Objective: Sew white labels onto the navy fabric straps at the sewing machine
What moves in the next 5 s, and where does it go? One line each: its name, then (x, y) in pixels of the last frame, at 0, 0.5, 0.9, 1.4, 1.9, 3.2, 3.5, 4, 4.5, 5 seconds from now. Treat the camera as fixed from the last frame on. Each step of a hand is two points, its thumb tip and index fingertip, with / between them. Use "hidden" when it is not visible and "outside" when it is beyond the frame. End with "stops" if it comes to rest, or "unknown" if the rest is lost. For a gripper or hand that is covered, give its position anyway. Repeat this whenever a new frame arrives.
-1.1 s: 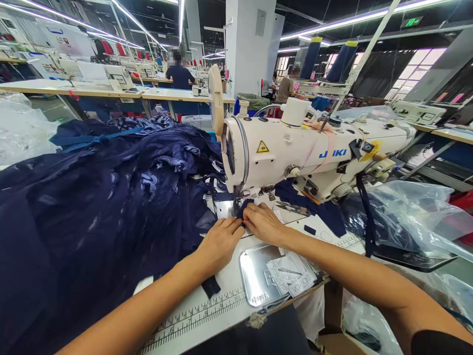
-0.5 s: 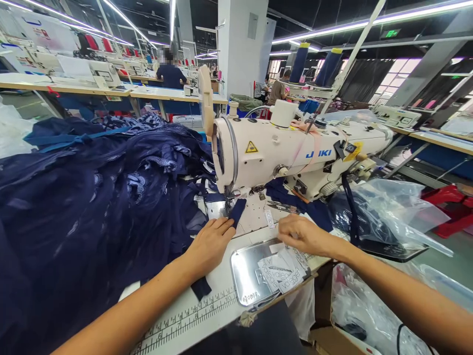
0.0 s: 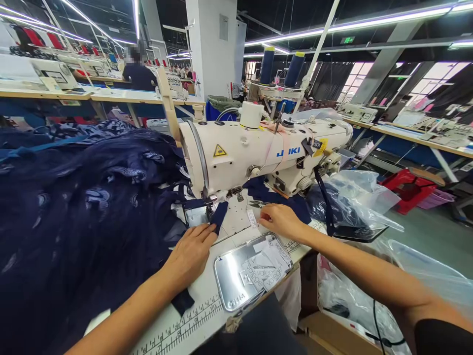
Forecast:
white label: (252, 218) (245, 215) (251, 211) (253, 207) (255, 202) (216, 239) (218, 239) (223, 213) (211, 234) (213, 230)
right hand: (259, 220)/(264, 223) (251, 226)/(251, 228) (258, 213)/(257, 218) (276, 201)/(276, 207) (257, 206)/(254, 211) (223, 233)/(221, 235) (223, 245)/(218, 234) (223, 218)/(227, 225) (216, 234)/(222, 238) (219, 225)/(218, 225)

